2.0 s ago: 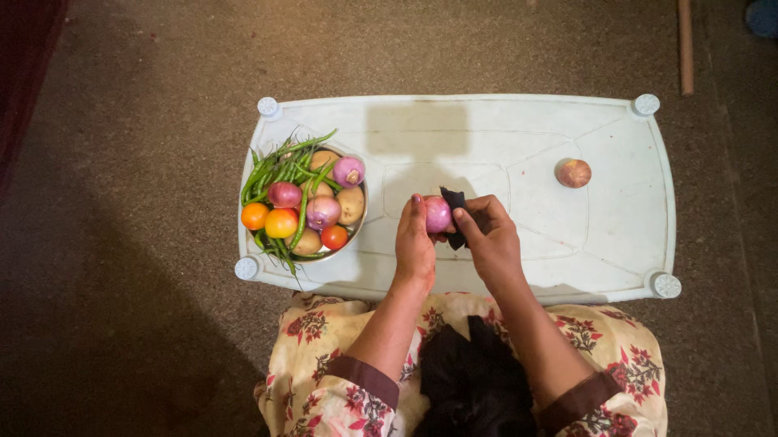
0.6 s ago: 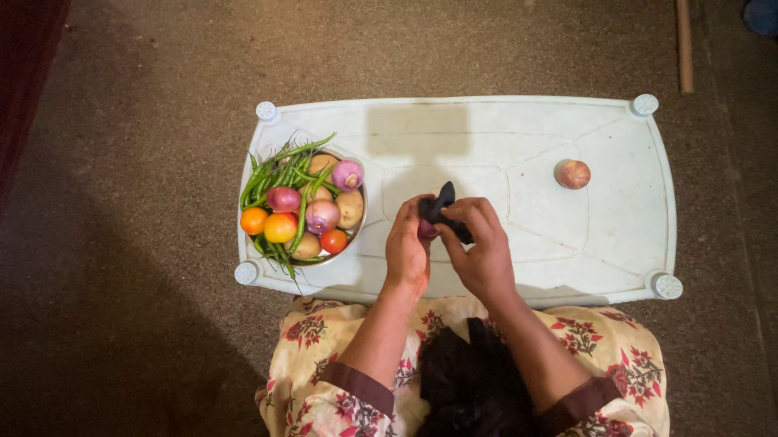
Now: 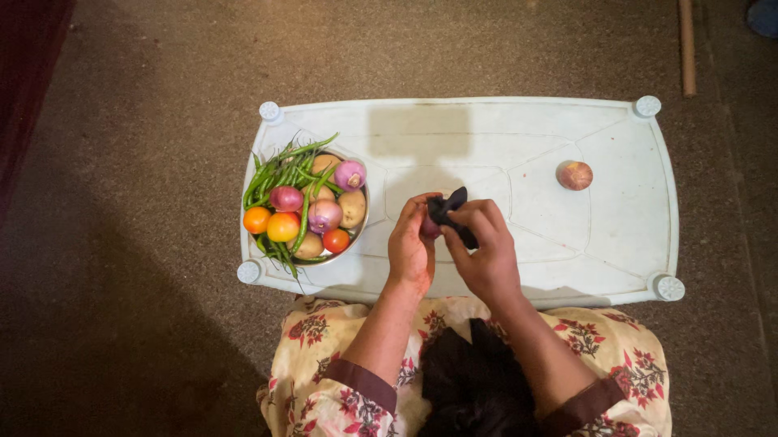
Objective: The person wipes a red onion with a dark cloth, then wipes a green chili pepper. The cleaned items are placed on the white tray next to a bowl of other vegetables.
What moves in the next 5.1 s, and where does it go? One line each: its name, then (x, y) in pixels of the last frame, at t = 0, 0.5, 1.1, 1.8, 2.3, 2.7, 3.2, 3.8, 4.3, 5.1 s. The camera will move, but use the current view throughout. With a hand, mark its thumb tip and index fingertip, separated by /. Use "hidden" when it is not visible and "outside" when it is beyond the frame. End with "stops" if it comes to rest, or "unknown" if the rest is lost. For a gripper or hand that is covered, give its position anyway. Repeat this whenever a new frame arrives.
red onion: (430, 223) (440, 220) (433, 222) (428, 224) (440, 222) (447, 228) (449, 221) stops
left hand: (418, 204)/(435, 196) (424, 208)/(439, 195) (422, 211)/(428, 195) (418, 208)/(429, 196) (423, 210)/(434, 195) (430, 203)/(443, 220) (425, 201)/(448, 207) (421, 199)/(439, 212) (420, 200)/(444, 206) (422, 206)/(437, 200)
right hand: (445, 229)/(456, 217) (466, 212)/(468, 213) (449, 225)/(460, 214) (439, 237)/(450, 221) (464, 212)/(465, 214) (455, 221)/(466, 210) (473, 210)/(469, 211) (454, 223)/(467, 210) (460, 218)/(469, 212) (458, 215)/(464, 213)

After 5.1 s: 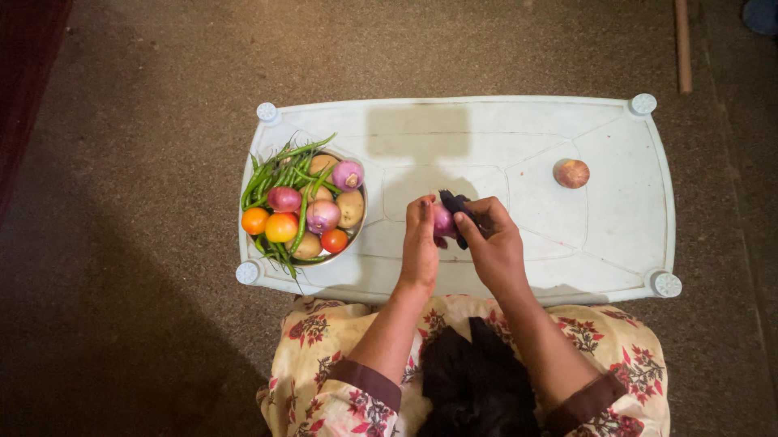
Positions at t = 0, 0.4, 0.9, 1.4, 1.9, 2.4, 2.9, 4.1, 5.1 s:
small dark cloth: (456, 211) (458, 210) (458, 208) (463, 219) (457, 210) (461, 222) (471, 208) (476, 208) (469, 208)
left hand: (420, 205)/(435, 200) (426, 204)/(444, 216) (419, 205)/(443, 206) (417, 202)/(442, 199) (421, 203)/(437, 208) (416, 202)/(436, 198) (430, 203)/(442, 184) (453, 213)/(449, 204) (464, 224)/(434, 178)
right hand: (457, 214)/(463, 212) (460, 214)/(467, 209) (456, 221)/(466, 213) (470, 211)/(469, 213) (459, 220)/(468, 216) (470, 212)/(468, 217) (476, 207)/(475, 193) (474, 211)/(475, 202) (465, 215)/(469, 203)

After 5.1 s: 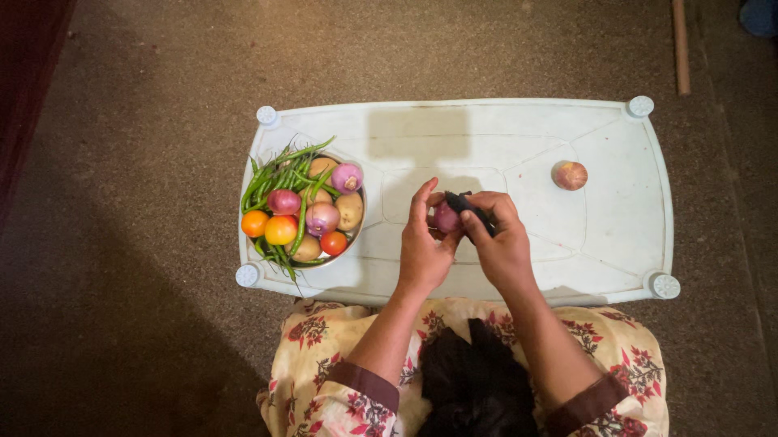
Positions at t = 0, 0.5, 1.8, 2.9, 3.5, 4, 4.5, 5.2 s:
left hand: (464, 224)/(434, 178) (457, 229)/(436, 183) (466, 229)/(447, 203) (460, 227)/(443, 191) (445, 209)/(448, 195) (446, 213)/(448, 207) (446, 215)/(438, 206) (448, 208)/(460, 205)
right hand: (465, 215)/(469, 204) (457, 228)/(459, 211) (471, 212)/(471, 207) (476, 217)/(475, 221) (469, 221)/(477, 208) (480, 209)/(479, 207) (469, 218)/(475, 209) (477, 213)/(480, 203)

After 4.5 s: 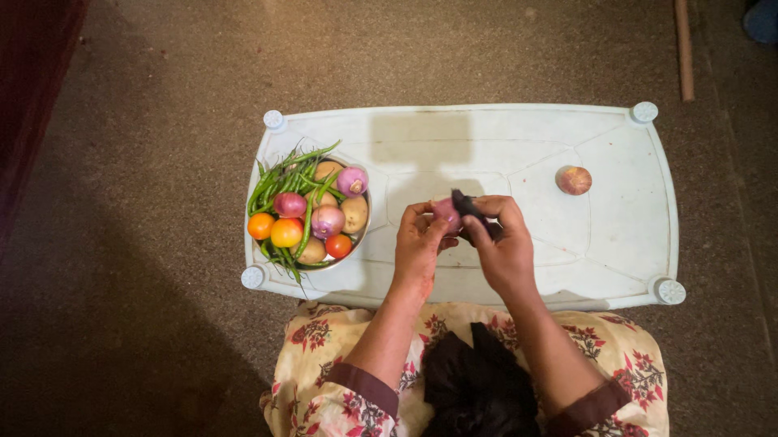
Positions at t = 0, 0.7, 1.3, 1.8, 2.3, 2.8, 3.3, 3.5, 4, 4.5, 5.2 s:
red onion: (446, 216) (453, 216) (461, 215) (459, 216) (458, 216) (454, 214) (450, 211) (443, 211) (460, 216) (572, 180) (613, 203)
small dark cloth: (470, 211) (476, 209) (485, 205) (479, 208) (478, 213) (476, 217) (476, 223) (482, 223) (486, 226) (596, 200) (629, 214)
left hand: (446, 216)/(438, 206) (447, 209)/(460, 206) (449, 216)/(460, 202) (452, 218)/(457, 206) (443, 213)/(456, 207) (449, 220)/(445, 202) (446, 213)/(443, 198) (430, 205)/(437, 204) (437, 208)/(449, 215) (444, 213)/(452, 211) (445, 220)/(448, 212)
right hand: (468, 219)/(474, 210) (477, 213)/(479, 203) (484, 207)/(486, 202) (483, 204)/(481, 205) (482, 209)/(481, 210) (473, 210)/(471, 203) (480, 210)/(475, 208) (490, 215)/(476, 201) (454, 234)/(472, 203) (559, 196)/(583, 181) (599, 206)/(628, 201)

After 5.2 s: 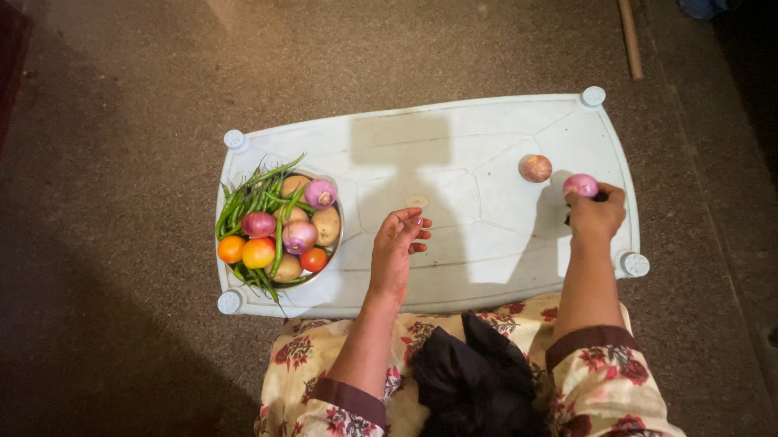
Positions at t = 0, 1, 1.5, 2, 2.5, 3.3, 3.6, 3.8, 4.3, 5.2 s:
red onion: (580, 188) (563, 185) (562, 185) (560, 184) (559, 189) (555, 197) stops
small dark cloth: (596, 198) (582, 192) (579, 192) (584, 195) (572, 169) (406, 255) (404, 248) (410, 246) (414, 240) (426, 219)
left hand: (417, 220)/(420, 212) (419, 221)/(424, 216) (420, 222)/(425, 217) (420, 223)/(426, 219) (421, 222)/(426, 219) (390, 219)/(388, 213) (310, 221)/(307, 221) (295, 225)/(286, 226) (281, 224)/(274, 227) (424, 224)/(425, 227)
right hand: (567, 192)/(594, 184) (552, 195)/(584, 183) (551, 187)/(582, 183) (568, 187)/(591, 182) (575, 172)/(608, 138) (401, 252)/(399, 244) (403, 247)/(402, 239) (408, 242)/(407, 235) (417, 232)/(415, 215) (436, 208)/(442, 200)

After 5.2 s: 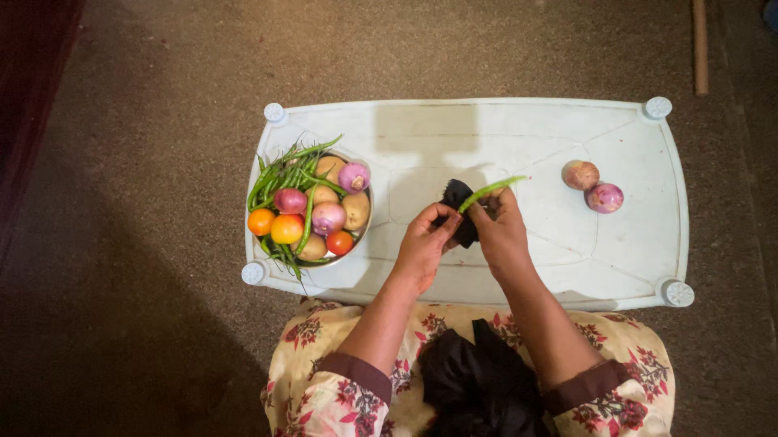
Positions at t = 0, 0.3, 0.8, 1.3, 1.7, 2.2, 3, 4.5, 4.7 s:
small dark cloth: (459, 212) (446, 208) (441, 205) (430, 206) (442, 203) (423, 206) (435, 198) (413, 195) (429, 196)
green chili pepper: (489, 189) (464, 178) (474, 171) (430, 192) (432, 190) (406, 198) (418, 186) (415, 201) (413, 185)
left hand: (457, 216)/(458, 219) (451, 219)/(447, 219) (435, 207)/(421, 185) (423, 199)/(425, 193) (427, 205)/(440, 184) (423, 202)/(420, 190) (440, 203)/(445, 194) (414, 191)/(420, 186) (432, 197)/(440, 194)
right hand: (471, 202)/(477, 194) (459, 206)/(462, 200) (474, 199)/(468, 192) (445, 223)/(453, 219) (448, 227)/(453, 213) (435, 232)/(443, 231) (445, 218)/(449, 231) (438, 228)/(441, 236) (439, 226)/(444, 238)

